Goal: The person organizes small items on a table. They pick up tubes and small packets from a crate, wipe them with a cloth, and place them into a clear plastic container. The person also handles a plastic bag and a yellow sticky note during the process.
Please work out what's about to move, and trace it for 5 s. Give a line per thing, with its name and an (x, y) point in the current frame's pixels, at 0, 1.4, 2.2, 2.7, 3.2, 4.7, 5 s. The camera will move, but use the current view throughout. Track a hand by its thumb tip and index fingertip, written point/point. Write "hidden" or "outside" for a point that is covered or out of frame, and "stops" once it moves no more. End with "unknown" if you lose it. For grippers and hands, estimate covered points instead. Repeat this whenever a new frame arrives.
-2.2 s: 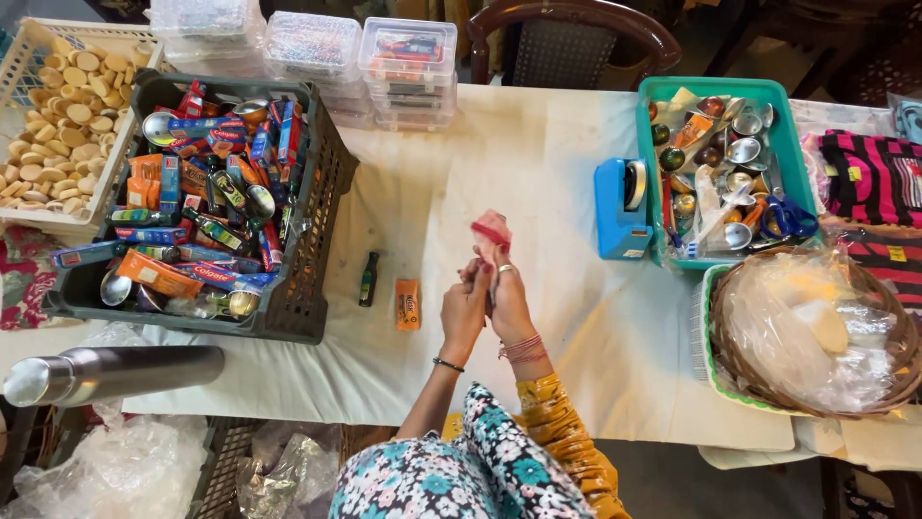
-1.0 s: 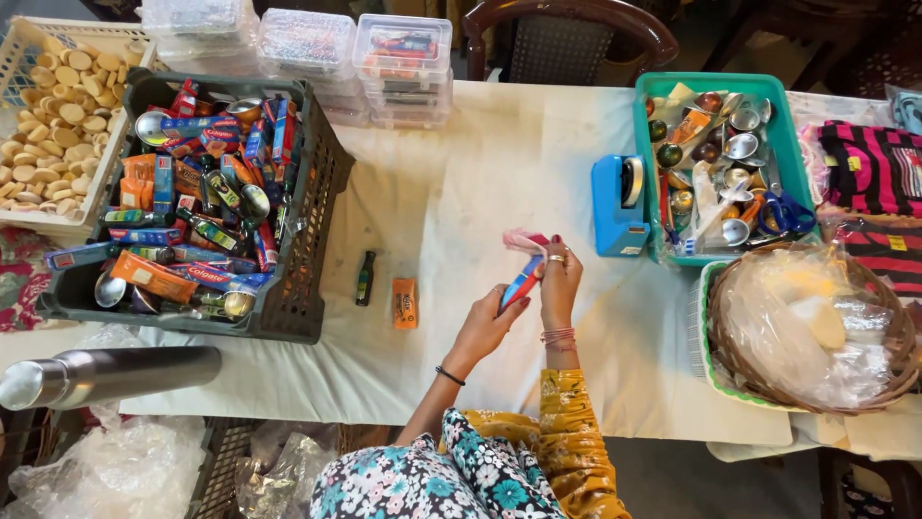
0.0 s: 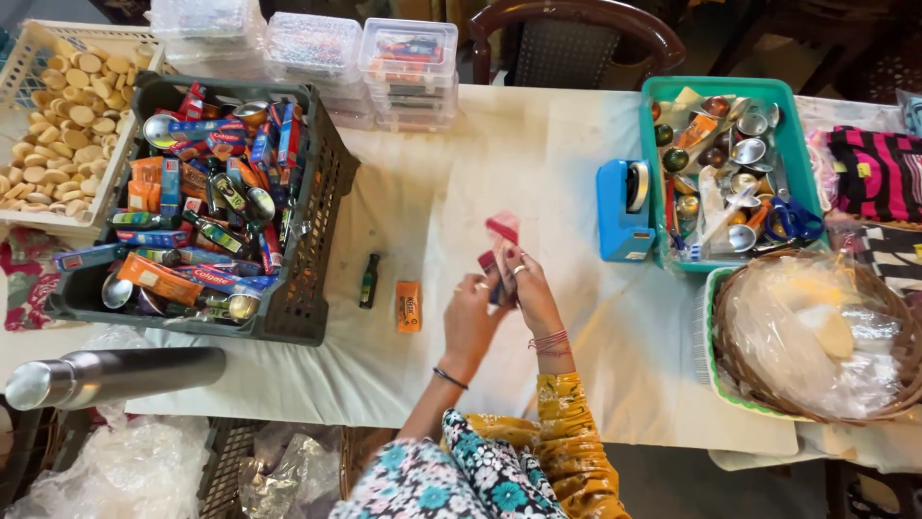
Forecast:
pink and maroon cloth: (500, 238) (546, 263) (506, 268) (582, 269) (544, 266) (537, 263) (492, 261)
blue and red toothpaste box: (497, 285) (533, 300) (492, 271) (433, 271) (390, 250) stops
small orange tube: (408, 306) (408, 306) (408, 306) (408, 301) (408, 298) (488, 275) (495, 277)
left hand: (511, 306)/(496, 276) (517, 306)/(509, 283) (487, 293)/(483, 245) (447, 293)/(430, 296) (416, 317)/(393, 296) (491, 283)/(488, 264) (498, 290)/(498, 262)
right hand: (515, 251)/(505, 269) (572, 245)/(542, 236) (511, 261)/(500, 279) (601, 246)/(577, 257) (575, 265)/(562, 243) (552, 248)/(564, 243) (501, 267)/(503, 253)

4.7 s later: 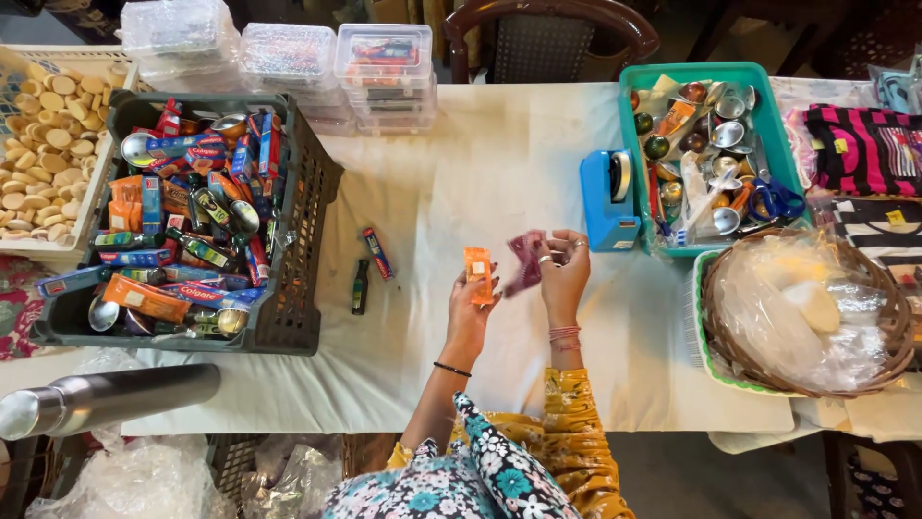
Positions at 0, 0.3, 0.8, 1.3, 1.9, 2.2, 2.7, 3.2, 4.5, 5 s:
pink and maroon cloth: (526, 259) (481, 260) (495, 255) (517, 245) (503, 240) (511, 243) (504, 243) (482, 284) (506, 245) (511, 238)
small orange tube: (478, 274) (485, 276) (495, 278) (508, 281) (494, 275) (504, 276) (496, 268) (462, 251) (465, 248) (494, 272)
left hand: (482, 282)/(478, 263) (489, 288)/(488, 260) (499, 288)/(494, 270) (504, 292)/(498, 276) (492, 279)/(474, 262) (496, 290)/(474, 260) (486, 286)/(463, 255) (457, 261)/(444, 235) (446, 263)/(445, 259) (488, 281)/(481, 278)
right hand: (540, 244)/(551, 238) (490, 265)/(491, 252) (513, 267)/(504, 249) (528, 254)/(526, 237) (516, 244)/(506, 239) (525, 246)/(510, 243) (520, 247)/(500, 240) (488, 287)/(477, 277) (528, 246)/(508, 237) (511, 246)/(494, 240)

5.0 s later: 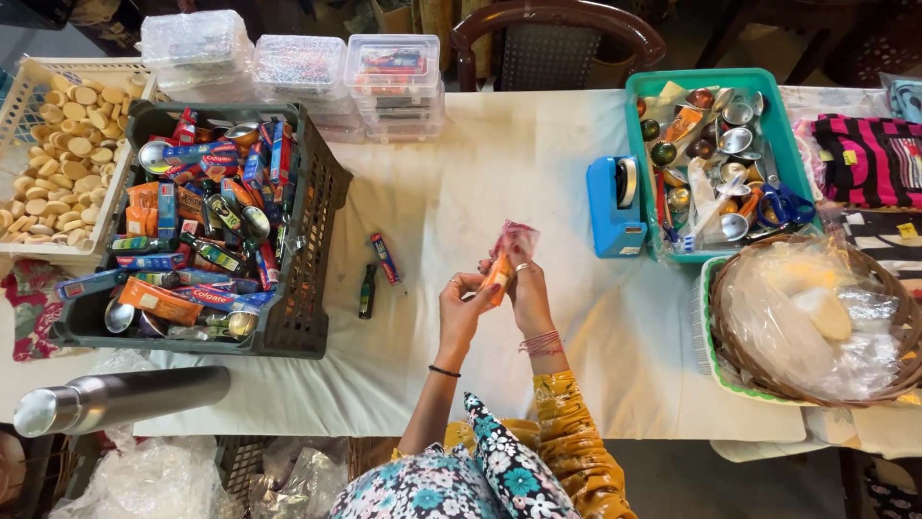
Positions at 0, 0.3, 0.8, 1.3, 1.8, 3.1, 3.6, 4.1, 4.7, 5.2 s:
pink and maroon cloth: (516, 242) (528, 242) (505, 246) (501, 254) (502, 253) (487, 276) (507, 253) (511, 258) (462, 273) (459, 259)
small orange tube: (498, 277) (505, 284) (494, 277) (488, 272) (488, 279) (460, 271) (459, 280) (498, 290) (472, 253) (476, 269)
left hand: (493, 285)/(485, 282) (495, 291)/(493, 284) (481, 280)/(490, 280) (484, 279)/(496, 291) (489, 283)/(498, 297) (451, 273)/(464, 264) (452, 276)/(458, 273) (494, 294)/(494, 290) (434, 272)/(461, 252) (451, 276)/(464, 256)
right hand: (516, 251)/(498, 245) (523, 246)/(511, 240) (511, 252)/(497, 240) (493, 263)/(480, 267) (498, 263)/(483, 259) (490, 280)/(486, 288) (524, 247)/(513, 243) (516, 259)/(511, 245) (470, 273)/(460, 260) (469, 285)/(454, 246)

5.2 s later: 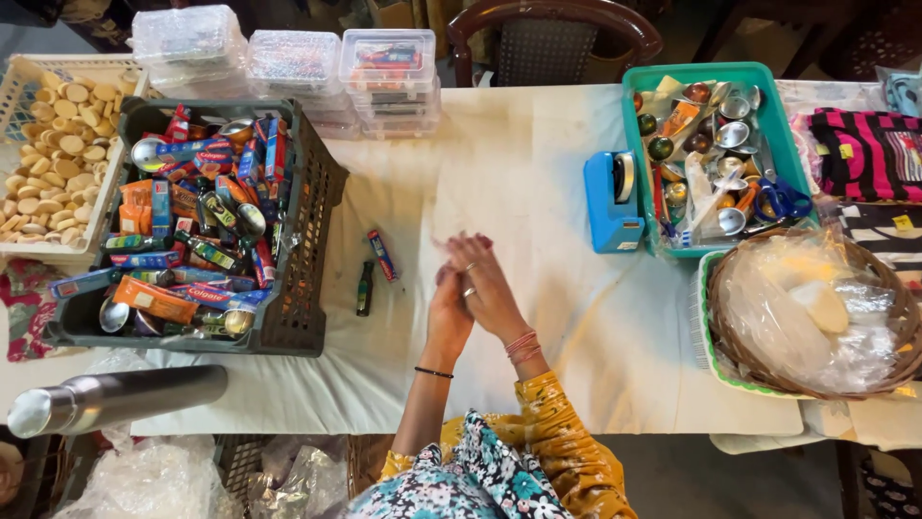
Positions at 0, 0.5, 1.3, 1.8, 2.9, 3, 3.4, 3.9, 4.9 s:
pink and maroon cloth: (458, 254) (496, 246) (494, 238) (507, 251) (518, 307) (519, 309) (536, 330) stops
small orange tube: (475, 264) (479, 278) (473, 284) (467, 275) (463, 333) (462, 331) (399, 303) (399, 303) (427, 297)
small dark green bottle: (364, 288) (364, 288) (364, 288) (364, 288) (364, 288) (364, 288) (364, 288) (364, 288) (388, 265)
left hand: (450, 271)/(463, 250) (475, 283)/(479, 267) (462, 273)/(483, 266) (467, 277)/(471, 266) (459, 331)/(458, 329) (461, 327)/(458, 324) (371, 294)/(338, 284) (309, 297)/(238, 296) (431, 287)/(414, 261)
right hand: (468, 280)/(453, 241) (505, 256)/(503, 247) (512, 254)/(501, 243) (519, 247)/(503, 245) (521, 305)/(513, 300) (523, 309)/(516, 305) (539, 325)/(532, 319) stops

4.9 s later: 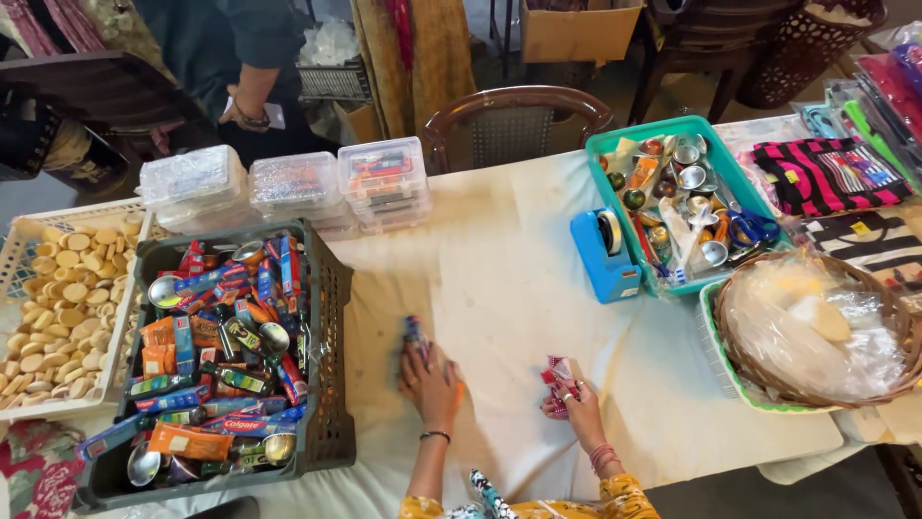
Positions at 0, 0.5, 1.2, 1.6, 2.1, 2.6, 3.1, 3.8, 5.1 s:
pink and maroon cloth: (559, 386) (550, 366) (538, 374) stops
blue and red toothpaste box: (415, 337) (463, 354) (459, 363) (459, 363) (459, 363) (459, 363) (459, 363) (459, 363) (505, 344)
small orange tube: (449, 375) (491, 407) (487, 423) (487, 423) (487, 423) (487, 423) (489, 414) (493, 397) (458, 417)
small dark green bottle: (406, 350) (437, 366) (437, 365) (437, 365) (437, 365) (437, 365) (437, 365) (437, 365) (466, 356)
small clear plastic bag: hidden hidden hidden hidden hidden (741, 337) (481, 400) (461, 425) (447, 396)
left hand: (451, 364)/(429, 341) (488, 393)/(471, 366) (482, 396)/(466, 374) (481, 396)/(468, 374) (481, 395)/(468, 374) (483, 396)/(461, 368) (442, 397)/(476, 378) (424, 414)/(481, 398) (436, 404)/(430, 374)
right hand: (561, 385)/(557, 382) (546, 377)/(558, 354) (685, 302)/(690, 290) (728, 283)/(735, 270) (740, 284)/(747, 288) (716, 342)/(715, 340) (515, 442)/(506, 437) (522, 402)/(516, 396) (478, 366)/(479, 352)

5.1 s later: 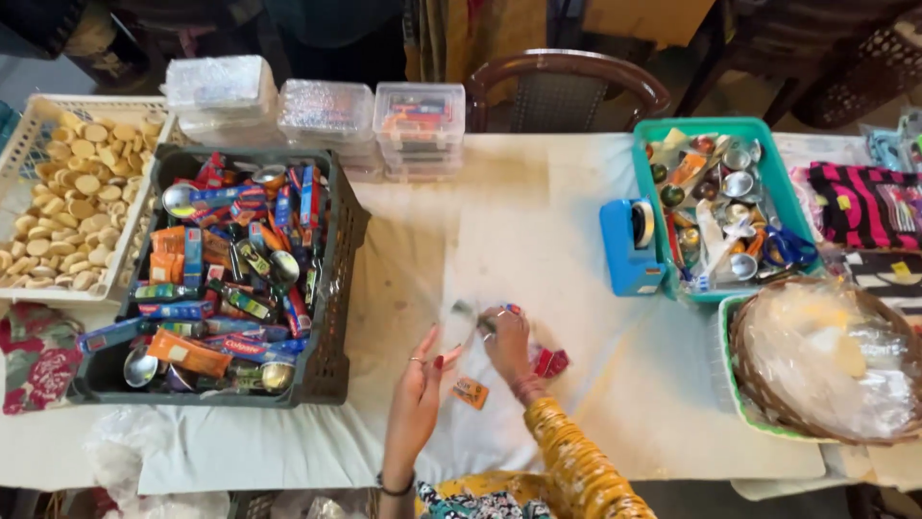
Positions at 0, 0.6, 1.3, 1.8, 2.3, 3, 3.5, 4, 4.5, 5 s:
small dark green bottle: (473, 317) (549, 302) (549, 330) (532, 358) (505, 384) (491, 410) (495, 374) (485, 354) (480, 351) (489, 377)
small clear plastic bag: (449, 353) (462, 339) (482, 359) (505, 376) (510, 389) (506, 396) (517, 383) (507, 382) (499, 383) (515, 401)
left hand: (438, 359)/(436, 328) (459, 350)/(471, 339) (484, 361)/(492, 353) (513, 390)/(514, 382) (514, 392)/(523, 390) (498, 387)/(508, 359) (490, 392)/(492, 374) (464, 372)/(463, 347) (467, 376)/(449, 342) (482, 401)/(487, 386)
right hand: (481, 329)/(484, 316) (569, 317)/(558, 302) (571, 350)/(568, 338) (544, 363)/(538, 340) (520, 374)/(527, 352) (506, 358)/(505, 360) (519, 356)/(520, 343) (521, 347)/(516, 335) (519, 355)/(513, 330) (536, 363)/(517, 343)

